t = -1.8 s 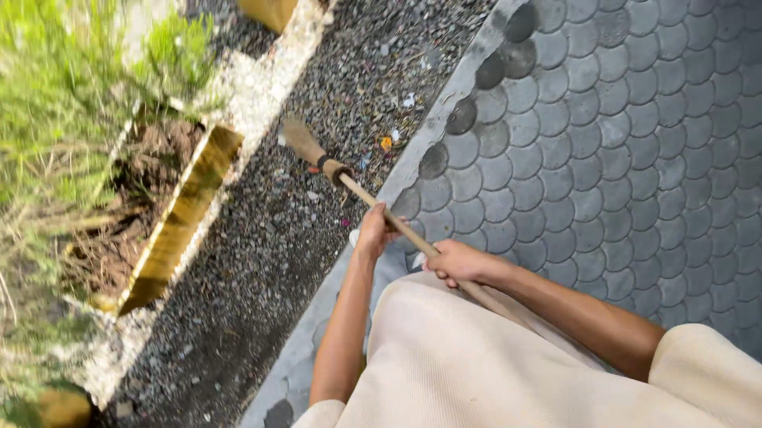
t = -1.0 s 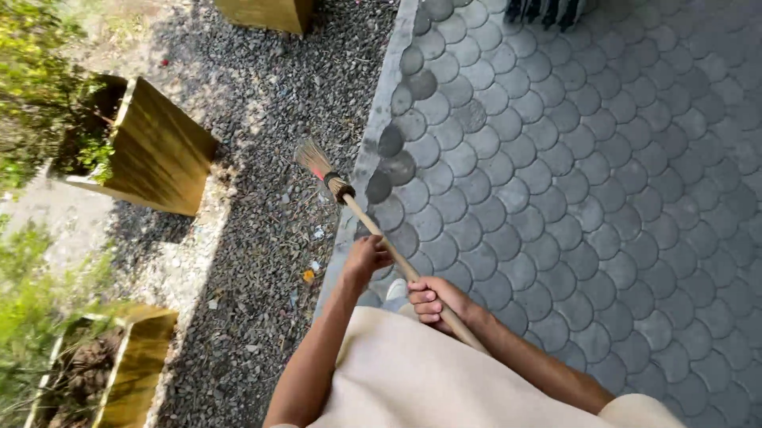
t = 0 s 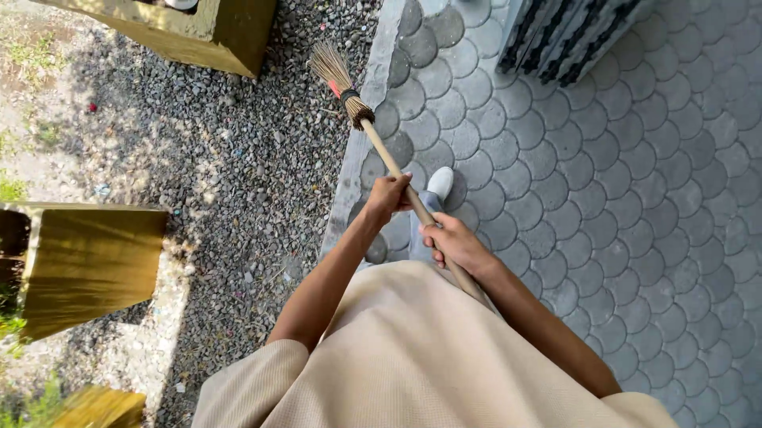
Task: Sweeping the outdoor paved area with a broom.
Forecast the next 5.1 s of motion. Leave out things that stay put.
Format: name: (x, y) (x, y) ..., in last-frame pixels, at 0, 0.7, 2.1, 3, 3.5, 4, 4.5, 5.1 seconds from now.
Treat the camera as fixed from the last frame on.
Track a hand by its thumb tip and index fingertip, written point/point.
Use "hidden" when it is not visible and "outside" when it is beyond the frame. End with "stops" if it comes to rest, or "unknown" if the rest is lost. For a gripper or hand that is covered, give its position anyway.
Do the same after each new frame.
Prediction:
stick broom with wooden handle: (399, 176) outside outside outside outside outside outside outside
left hand: (410, 174)/(407, 188) outside outside outside outside outside outside outside
right hand: (425, 230)/(422, 220) outside outside outside outside outside outside outside

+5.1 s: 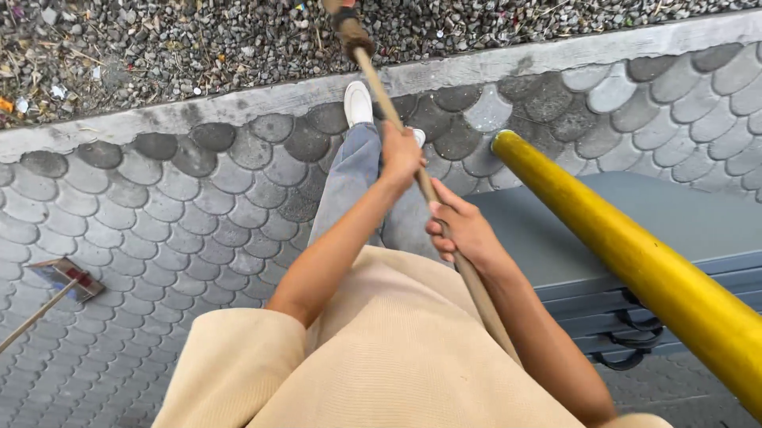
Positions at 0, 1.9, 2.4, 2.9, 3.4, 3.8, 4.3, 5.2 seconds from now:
stick broom with wooden handle: (399, 128) (321, 228) (365, 212) (361, 205) (273, 214) (345, 199) (303, 209) (251, 216)
left hand: (404, 130)/(395, 125) (338, 224)/(332, 207) (385, 203)/(375, 194) (389, 195)/(383, 184) (298, 208)/(299, 202) (368, 189)/(365, 182) (330, 199)/(323, 188) (281, 202)/(281, 195)
right hand: (433, 206)/(432, 176) (345, 287)/(348, 261) (358, 276)/(367, 251) (346, 285)/(365, 255) (276, 286)/(289, 254) (333, 259)/(345, 233) (294, 290)/(307, 256) (234, 281)/(242, 252)

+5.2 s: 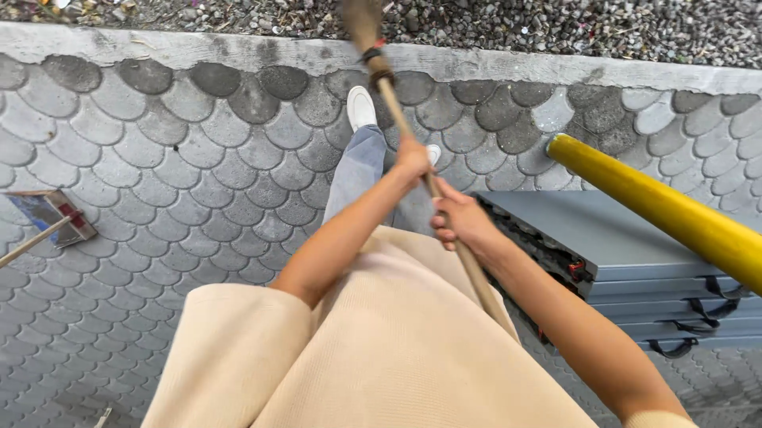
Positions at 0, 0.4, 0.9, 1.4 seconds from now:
stick broom with wooden handle: (412, 145) (423, 116) (423, 103) (562, 50)
left hand: (417, 143)/(412, 136) (428, 124)/(418, 114) (426, 102)/(427, 105) (551, 61)/(547, 61)
right hand: (435, 199)/(436, 172) (452, 194)/(456, 163) (459, 154)/(459, 129) (602, 109)/(591, 83)

